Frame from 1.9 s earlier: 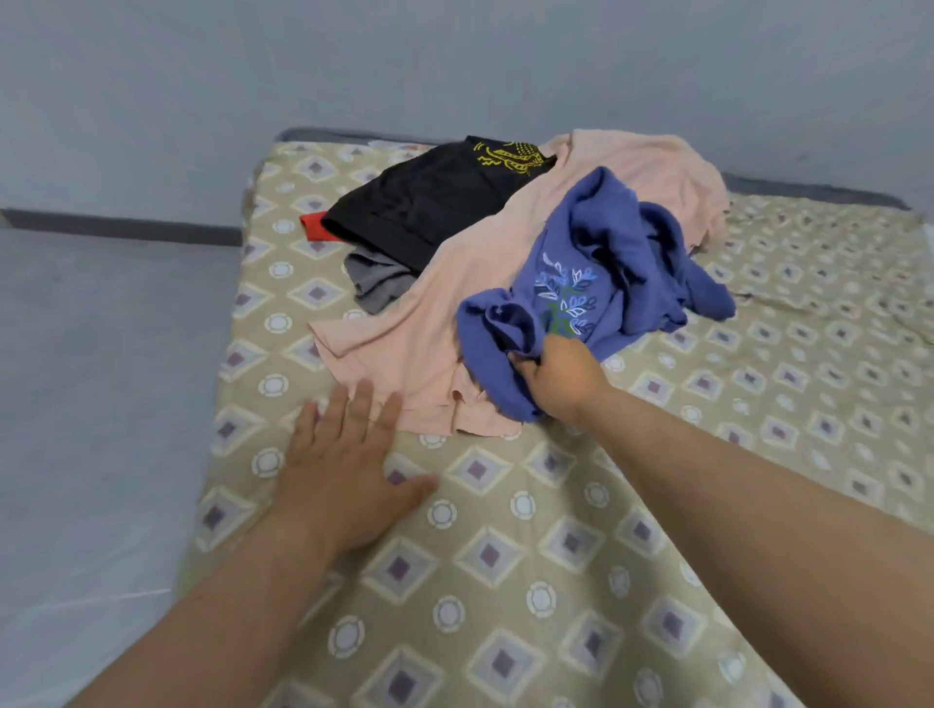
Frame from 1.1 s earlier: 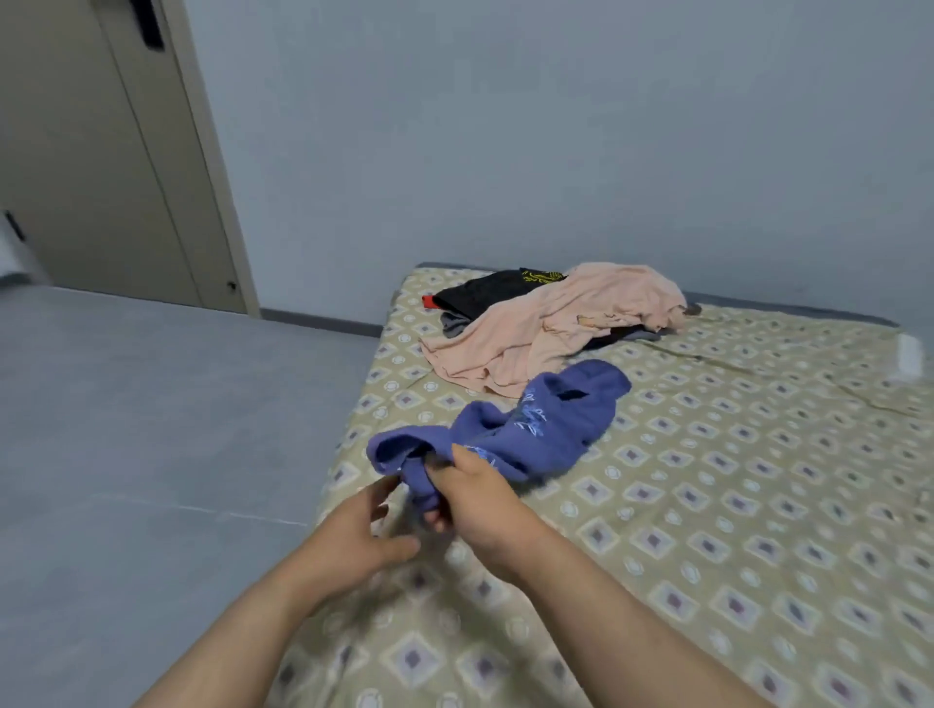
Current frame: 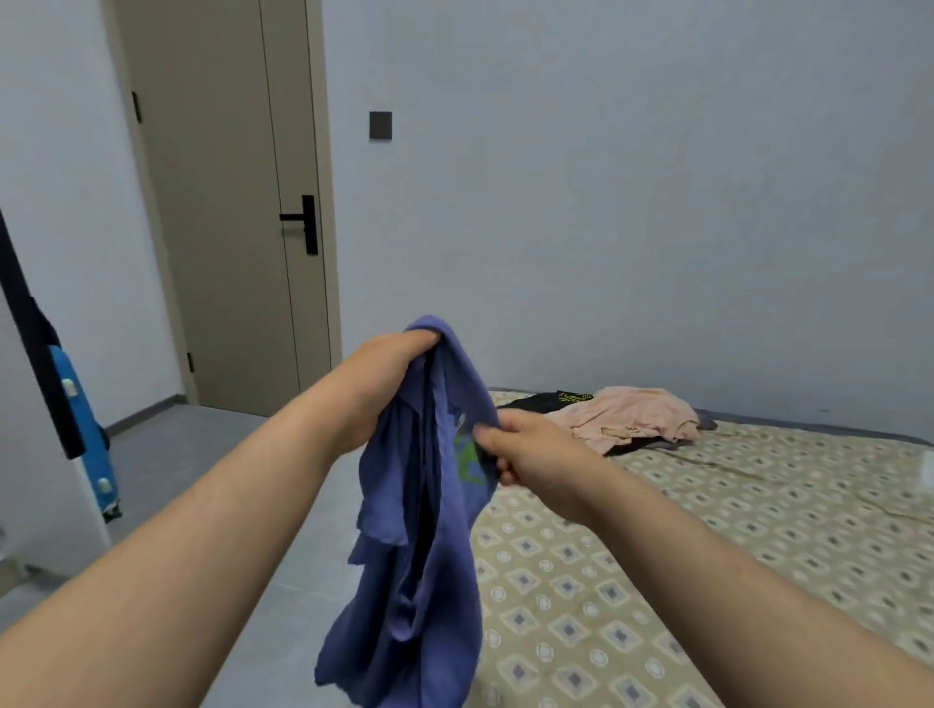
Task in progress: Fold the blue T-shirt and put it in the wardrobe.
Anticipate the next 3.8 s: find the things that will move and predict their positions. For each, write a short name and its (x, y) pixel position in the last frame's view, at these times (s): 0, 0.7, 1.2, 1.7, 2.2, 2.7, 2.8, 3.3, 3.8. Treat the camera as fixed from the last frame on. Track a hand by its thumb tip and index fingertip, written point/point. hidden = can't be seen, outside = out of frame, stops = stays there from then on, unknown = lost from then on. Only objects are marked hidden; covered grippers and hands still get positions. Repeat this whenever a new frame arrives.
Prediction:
blue T-shirt with leaf print: (420, 518) (451, 468) (505, 442) (488, 474) (444, 453) (490, 451) (505, 452) (542, 434) (562, 442)
left hand: (440, 336)/(453, 359) (359, 317)/(376, 324) (495, 450)/(455, 407) (379, 324)/(397, 332) (336, 206)/(331, 227) (344, 240)/(308, 246) (346, 249)/(315, 259) (387, 196)/(382, 226) (402, 131)/(412, 162)
right hand: (472, 430)/(461, 439) (593, 324)/(582, 319) (533, 217)/(536, 215) (607, 296)/(580, 291) (602, 295)/(568, 280) (682, 204)/(683, 211) (692, 194)/(685, 215) (829, 134)/(806, 163) (920, 111)/outside

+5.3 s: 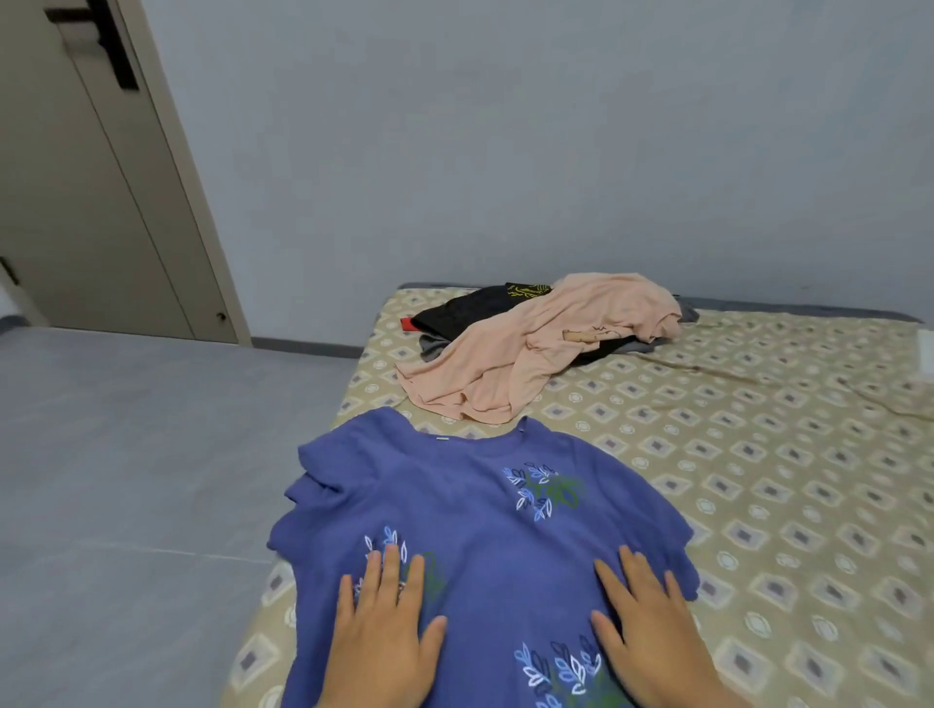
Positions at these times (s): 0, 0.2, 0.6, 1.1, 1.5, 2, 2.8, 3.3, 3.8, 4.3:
blue T-shirt with leaf print: (489, 591) (482, 613) (485, 674) outside outside outside (464, 637) (460, 622) (464, 616) (469, 619)
left hand: (447, 644)/(420, 595) (401, 665)/(361, 688) outside outside outside outside (563, 667)/(510, 589) (583, 674)/(529, 607) (576, 681)/(522, 620) (576, 674)/(524, 609)
right hand: (590, 601)/(598, 547) (647, 654)/(661, 596) outside outside outside outside (719, 656)/(709, 678) (659, 511)/(652, 513) (675, 528)/(662, 524) (699, 541)/(690, 515)

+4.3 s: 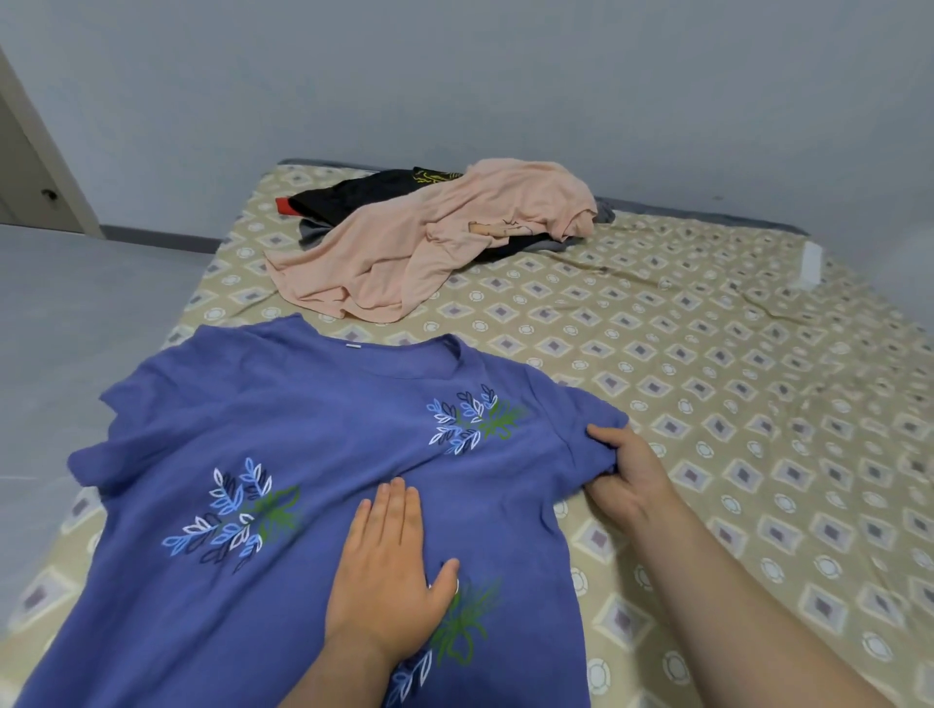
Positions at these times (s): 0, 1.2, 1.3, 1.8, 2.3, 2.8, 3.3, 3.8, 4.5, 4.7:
blue T-shirt with leaf print: (333, 526) (328, 530) (327, 532) (331, 529) (329, 522) (311, 525) (330, 527) (325, 519) stops
left hand: (442, 568)/(397, 511) (150, 444)/(145, 456) (149, 446)/(142, 452) (31, 446)/(33, 425) (117, 433)/(116, 420) (143, 359)/(162, 359) (182, 417)/(155, 396) (91, 382)/(97, 398) (138, 418)/(140, 415) (103, 402)/(85, 409)
right hand: (578, 435)/(574, 411) (457, 488)/(472, 450) (462, 486)/(478, 458) (245, 482)/(256, 431) stops

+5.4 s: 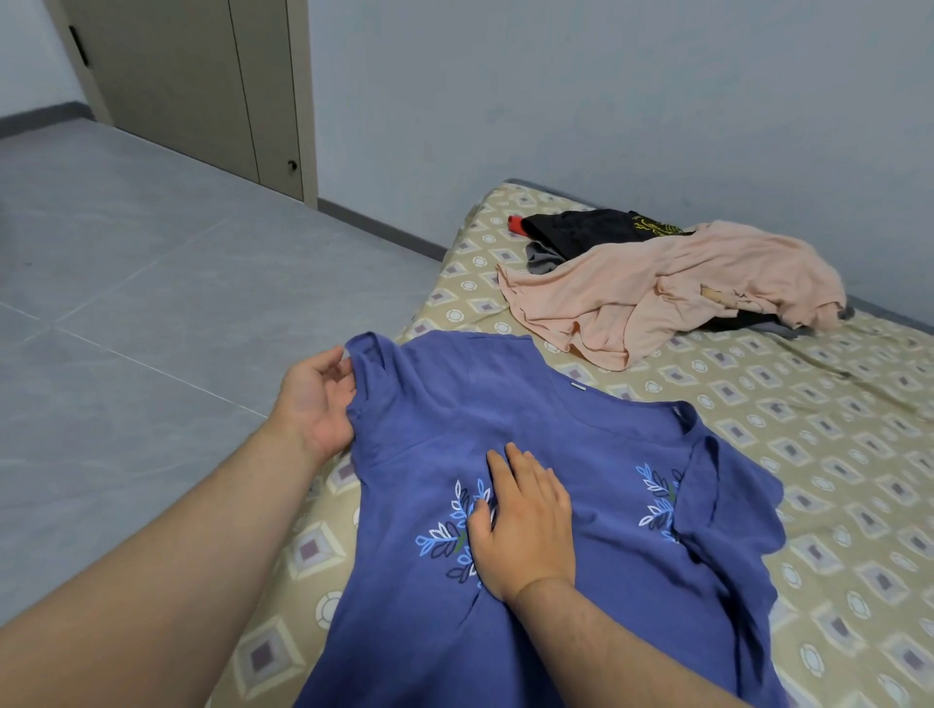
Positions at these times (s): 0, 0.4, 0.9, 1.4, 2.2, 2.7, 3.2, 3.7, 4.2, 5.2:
blue T-shirt with leaf print: (547, 562) (549, 561) (546, 575) (557, 676) outside outside outside outside outside (573, 667)
left hand: (351, 351)/(380, 351) (514, 363)/(503, 336) (476, 445)/(461, 390) (354, 695)/(303, 579) outside outside outside unknown
right hand: (479, 498)/(490, 444) (481, 500)/(491, 455) (484, 494)/(513, 442) outside/(631, 656) outside outside outside outside outside (792, 691)/(789, 615)

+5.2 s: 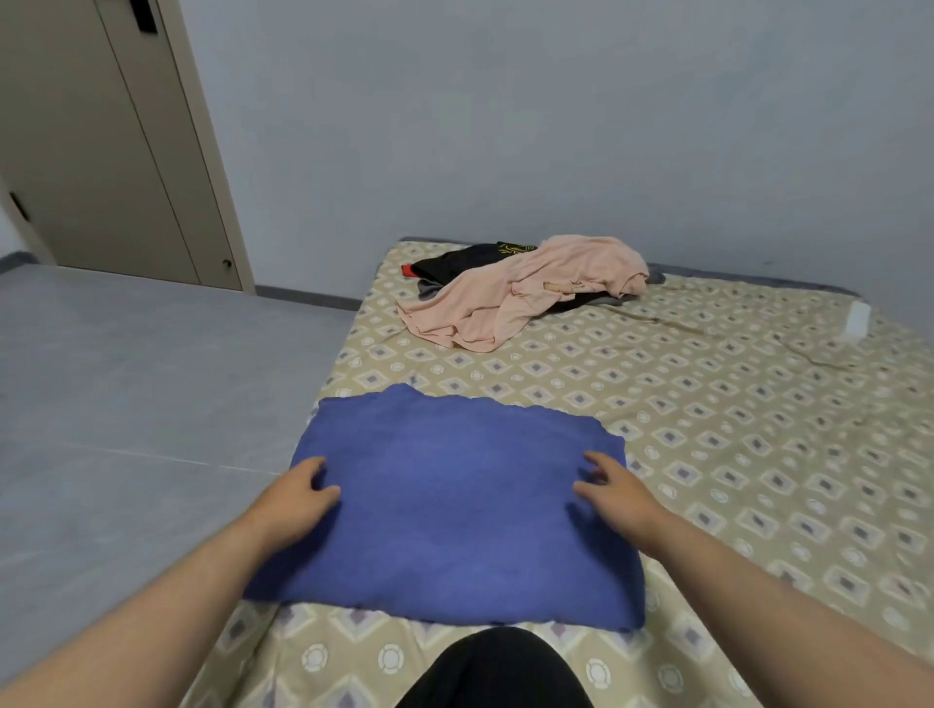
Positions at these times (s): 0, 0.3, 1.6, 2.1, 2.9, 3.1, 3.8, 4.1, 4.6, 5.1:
blue T-shirt with leaf print: (455, 511) (461, 509) (455, 517) (460, 522) (408, 522) (370, 521) (358, 516) (362, 521) (367, 521) (354, 517)
left hand: (334, 494)/(324, 465) (327, 638)/(310, 569) (280, 384)/(278, 395) (370, 457)/(356, 408) (361, 572)/(350, 533) (324, 551)/(327, 534) (259, 489)/(292, 488) (298, 426)/(313, 446) (356, 431)/(351, 427) (306, 423)/(312, 422)
right hand: (576, 487)/(583, 455) (569, 646)/(579, 569) (624, 421)/(624, 422) (587, 458)/(581, 429) (510, 482)/(504, 429) (365, 481)/(355, 424) (412, 507)/(408, 501) (407, 513)/(404, 509) (405, 511)/(403, 506) (386, 504)/(382, 480)

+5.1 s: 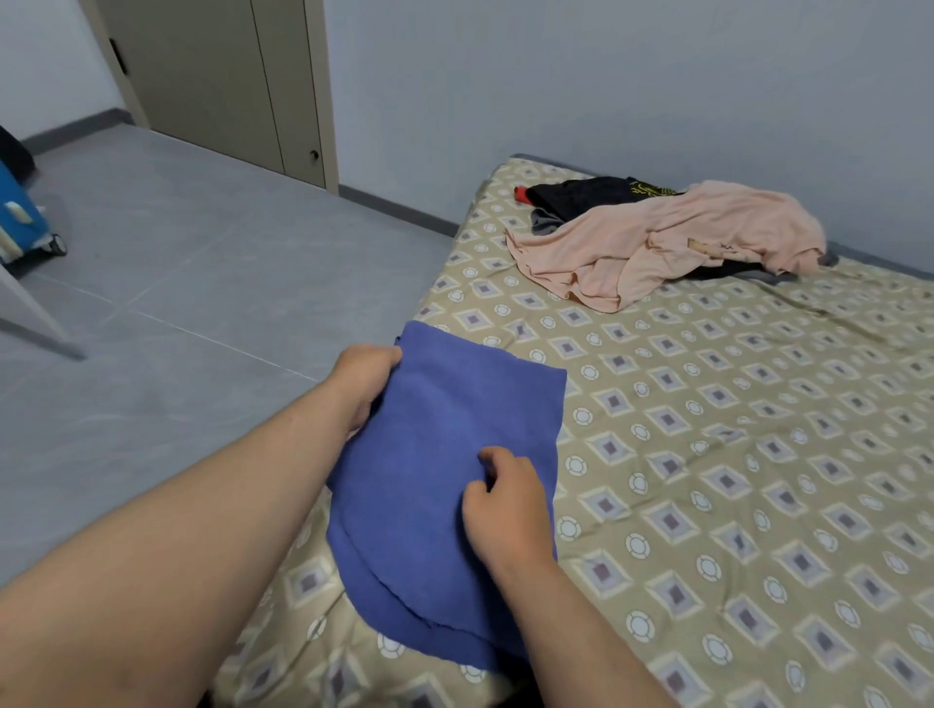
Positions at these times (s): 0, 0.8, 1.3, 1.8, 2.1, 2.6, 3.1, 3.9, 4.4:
blue T-shirt with leaf print: (445, 485) (455, 492) (415, 527) (354, 613) (384, 559) (398, 536) (385, 578) (400, 541) (319, 398)
left hand: (403, 363)/(411, 364) (371, 520)/(375, 513) (288, 554)/(274, 507) (207, 575)/(219, 564) (242, 493)/(260, 459) (309, 493)/(301, 502) (276, 565)/(291, 554) (308, 531)/(320, 501) (216, 344)/(249, 344)
right hand: (485, 481)/(480, 448) (503, 556)/(510, 552) (522, 582)/(539, 497) outside/(414, 685) (502, 579)/(510, 582) (478, 561)/(478, 541) (466, 569)/(455, 551) (476, 546)/(476, 518) (415, 391)/(407, 347)

